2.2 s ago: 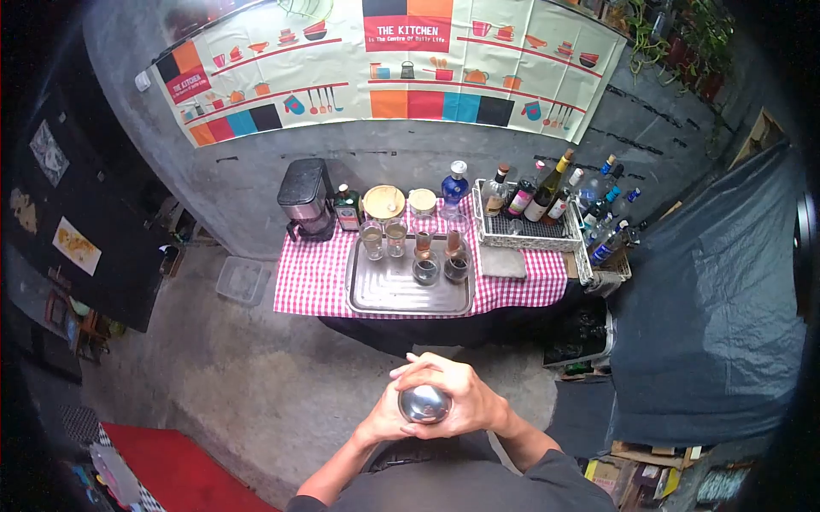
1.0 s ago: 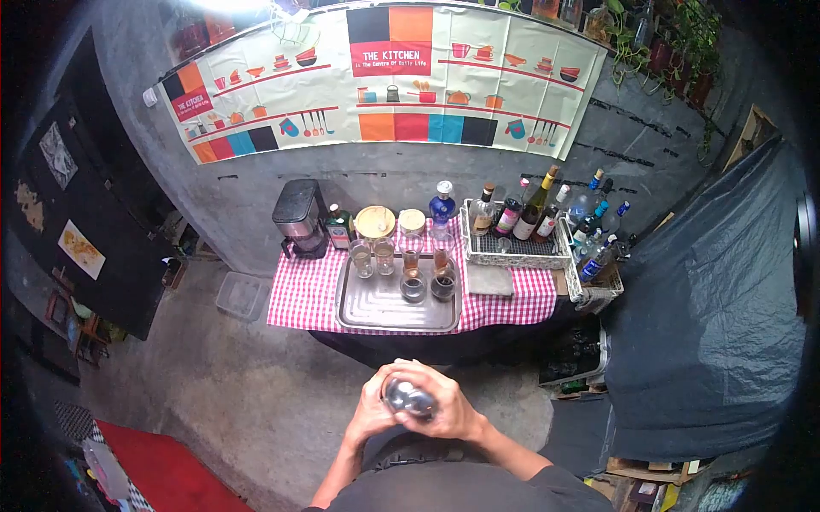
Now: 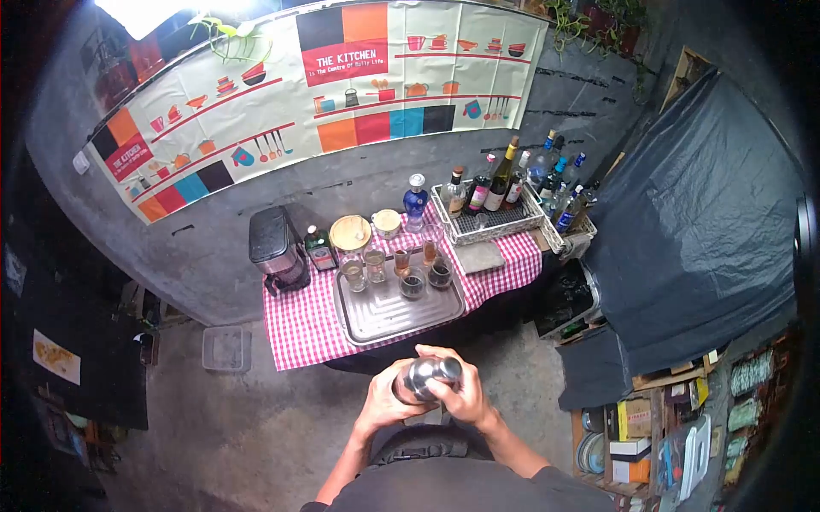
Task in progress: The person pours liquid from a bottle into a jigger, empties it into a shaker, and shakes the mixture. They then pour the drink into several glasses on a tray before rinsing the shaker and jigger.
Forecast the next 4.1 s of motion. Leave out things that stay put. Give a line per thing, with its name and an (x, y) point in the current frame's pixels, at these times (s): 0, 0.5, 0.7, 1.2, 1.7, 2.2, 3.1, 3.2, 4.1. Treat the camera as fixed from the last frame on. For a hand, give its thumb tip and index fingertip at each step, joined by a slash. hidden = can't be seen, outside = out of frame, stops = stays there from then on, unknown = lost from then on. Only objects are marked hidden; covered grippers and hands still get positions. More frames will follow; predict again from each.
steel cocktail shaker: (424, 379) (435, 391) (456, 375) (494, 372) (496, 396) (494, 387) (483, 406) (484, 392) (478, 402)
left hand: (433, 403)/(420, 365) (439, 405)/(434, 365) (464, 405)/(457, 366) (494, 397)/(483, 356) (500, 410)/(494, 373) (497, 415)/(488, 380) (492, 420)/(483, 380) (498, 420)/(488, 381) (486, 411)/(472, 376)
right hand: (427, 384)/(425, 352) (432, 406)/(432, 371) (457, 380)/(456, 348) (504, 381)/(499, 348) (492, 403)/(490, 364) (503, 394)/(496, 361) (486, 417)/(481, 381) (488, 402)/(480, 368) (482, 417)/(477, 378)

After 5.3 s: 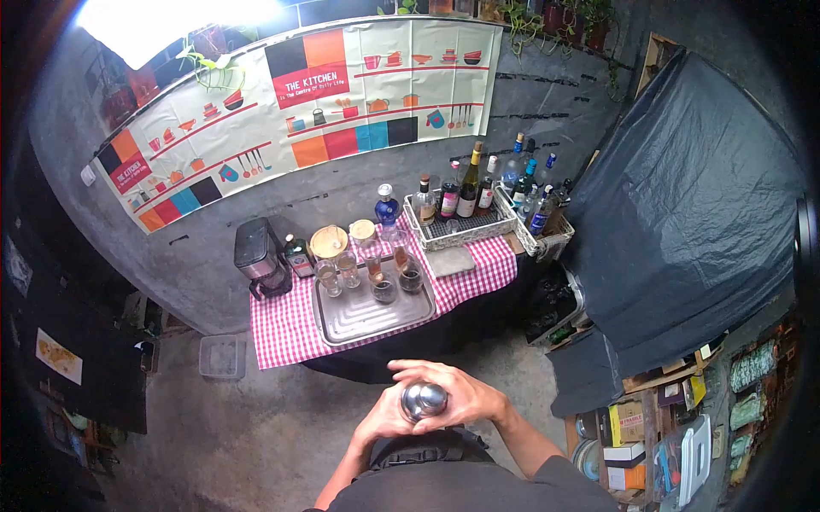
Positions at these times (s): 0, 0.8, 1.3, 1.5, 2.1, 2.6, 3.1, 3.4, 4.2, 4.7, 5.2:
steel cocktail shaker: (424, 402) (413, 380) (409, 389) (406, 390) (403, 392) (393, 386) (396, 377) (400, 376) (414, 386) (416, 377) (412, 388)
left hand: (432, 428)/(430, 381) (422, 405)/(410, 369) (413, 407)/(403, 369) (420, 413)/(413, 375) (409, 409)/(398, 368) (404, 410)/(400, 369) (401, 408)/(396, 365) (409, 409)/(404, 370) (424, 403)/(416, 363) (428, 407)/(422, 365) (421, 406)/(414, 368)
right hand: (416, 427)/(402, 383) (405, 400)/(404, 357) (406, 404)/(404, 361) (398, 405)/(392, 365) (394, 412)/(395, 367) (382, 404)/(382, 360) (386, 389)/(394, 354) (389, 392)/(395, 355) (409, 394)/(411, 358) (410, 387)/(412, 349) (405, 403)/(408, 362)

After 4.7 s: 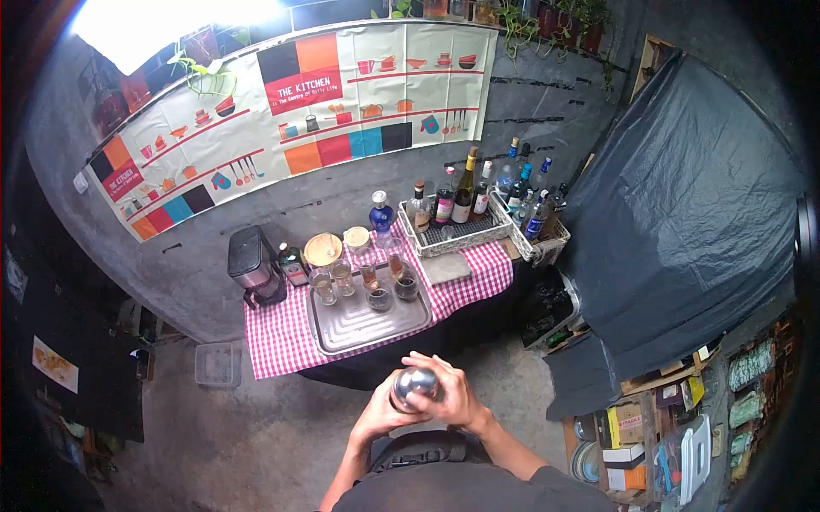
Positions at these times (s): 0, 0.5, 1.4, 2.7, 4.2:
steel cocktail shaker: (415, 389) (411, 400) (413, 408) (411, 393) (374, 405)
left hand: (427, 419)/(420, 377) (420, 418)/(412, 379) (421, 437)/(418, 389) (418, 422)/(419, 376) (384, 424)/(381, 375)
right hand: (409, 400)/(410, 361) (405, 416)/(406, 375) (416, 445)/(386, 408) (400, 407)/(400, 373) (362, 421)/(367, 377)

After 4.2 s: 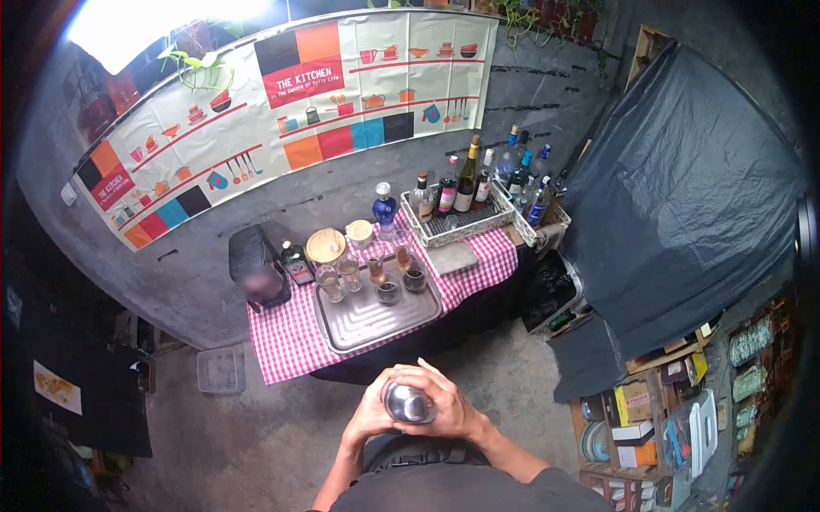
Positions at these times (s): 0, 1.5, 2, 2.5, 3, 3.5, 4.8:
steel cocktail shaker: (409, 403) (460, 392) (417, 380) (399, 395) (408, 376) (411, 390) (414, 393)
left hand: (421, 421)/(410, 371) (474, 406)/(454, 368) (425, 409)/(412, 371) (408, 417)/(406, 367) (417, 407)/(408, 368) stops
right hand: (400, 421)/(403, 376) (456, 406)/(456, 361) (407, 401)/(415, 354) (385, 416)/(391, 368) (396, 395)/(406, 357) (401, 411)/(407, 360) (407, 415)/(413, 367)

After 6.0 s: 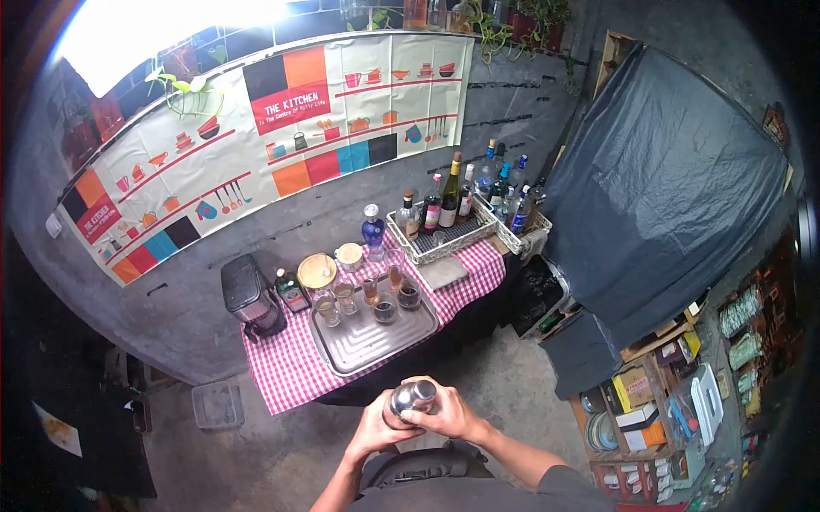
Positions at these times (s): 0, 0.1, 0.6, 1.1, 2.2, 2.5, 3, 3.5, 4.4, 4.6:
steel cocktail shaker: (410, 402) (404, 411) (408, 407) (432, 377) (436, 376) (432, 374) (433, 379) (438, 389) (432, 382) (442, 392)
left hand: (420, 431)/(408, 396) (410, 430)/(400, 395) (415, 421)/(401, 383) (454, 407)/(439, 377) (457, 405)/(438, 366) (450, 403)/(436, 368) (451, 402)/(433, 361) (448, 411)/(433, 371) stops
right hand: (406, 417)/(408, 385) (400, 427)/(404, 386) (402, 428)/(399, 383) (426, 393)/(423, 361) (432, 388)/(425, 356) (429, 386)/(422, 355) (426, 398)/(422, 355) (435, 401)/(430, 361) (426, 398)/(425, 366) (441, 409)/(430, 371)

